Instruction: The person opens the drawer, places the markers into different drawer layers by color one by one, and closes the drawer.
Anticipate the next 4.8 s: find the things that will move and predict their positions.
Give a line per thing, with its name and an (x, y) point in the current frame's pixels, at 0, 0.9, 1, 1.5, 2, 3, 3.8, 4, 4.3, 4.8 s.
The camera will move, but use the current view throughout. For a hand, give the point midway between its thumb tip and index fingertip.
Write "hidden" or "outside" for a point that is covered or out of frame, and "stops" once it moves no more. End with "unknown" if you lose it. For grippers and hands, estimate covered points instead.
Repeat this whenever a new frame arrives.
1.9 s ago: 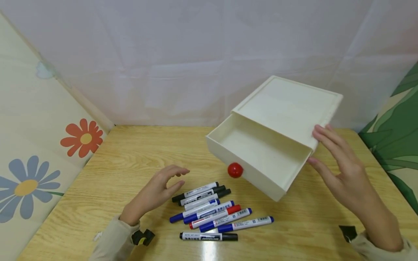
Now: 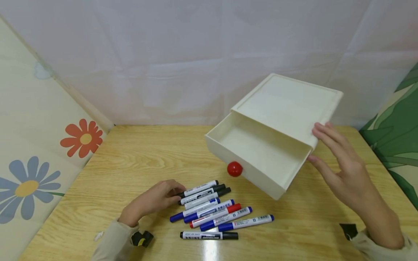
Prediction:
white marker with black cap: (196, 190) (197, 186) (197, 186) (196, 185) (199, 184) (202, 184) (207, 183) (208, 182) (209, 181) (213, 175)
left hand: (186, 197) (186, 192) (186, 192) (185, 189) (186, 186) (187, 183) (188, 181) (188, 180) (188, 178) (191, 171)

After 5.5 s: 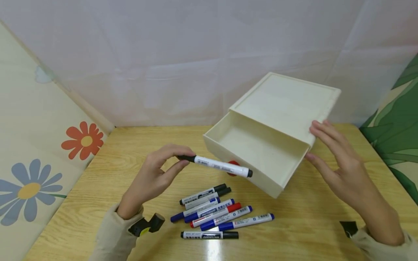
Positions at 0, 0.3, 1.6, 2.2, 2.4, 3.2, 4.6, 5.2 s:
white marker with black cap: (216, 165) (217, 160) (237, 149) (241, 151) (243, 152) (247, 155) (249, 162) (257, 155)
left hand: (194, 161) (196, 157) (214, 142) (222, 140) (224, 141) (229, 143) stops

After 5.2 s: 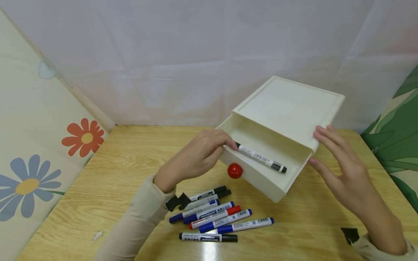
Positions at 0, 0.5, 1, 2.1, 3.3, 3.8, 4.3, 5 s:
white marker with black cap: (259, 157) (248, 163) stops
left hand: (233, 147) (233, 144) (220, 141) (199, 147) (193, 164) (193, 170) (192, 177) (192, 183)

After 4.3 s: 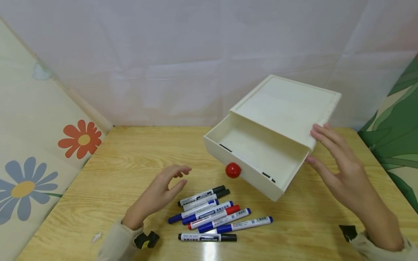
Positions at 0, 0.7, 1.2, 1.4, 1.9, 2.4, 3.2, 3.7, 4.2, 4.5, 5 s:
white marker with black cap: (201, 195) (201, 195) (201, 195) (201, 195) (201, 195) (202, 195) (203, 194) (201, 191) (202, 189) (201, 188) (200, 185)
left hand: (191, 177) (191, 184) (192, 188) (192, 190) (193, 194) (193, 201) (192, 201) (192, 198) (191, 194) (190, 191) (189, 186)

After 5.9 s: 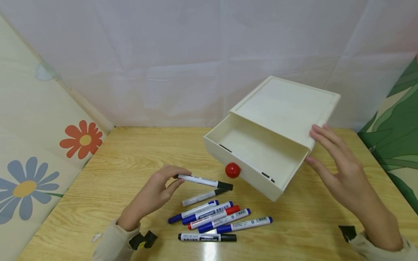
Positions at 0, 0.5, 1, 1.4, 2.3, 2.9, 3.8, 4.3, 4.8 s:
white marker with black cap: (204, 182) (206, 186) (209, 185) (212, 183) (224, 162) (239, 150) (250, 156) (251, 156) (252, 160)
left hand: (190, 181) (190, 181) (190, 178) (190, 176) (200, 155) (218, 141) (237, 145) stops

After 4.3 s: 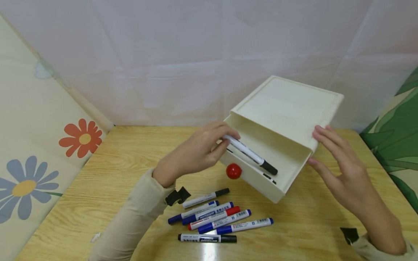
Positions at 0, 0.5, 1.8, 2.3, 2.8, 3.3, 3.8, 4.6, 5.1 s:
left hand: (237, 141) (237, 141) (233, 140) (220, 141) (209, 145) (206, 152) (202, 158) (200, 168) (196, 171)

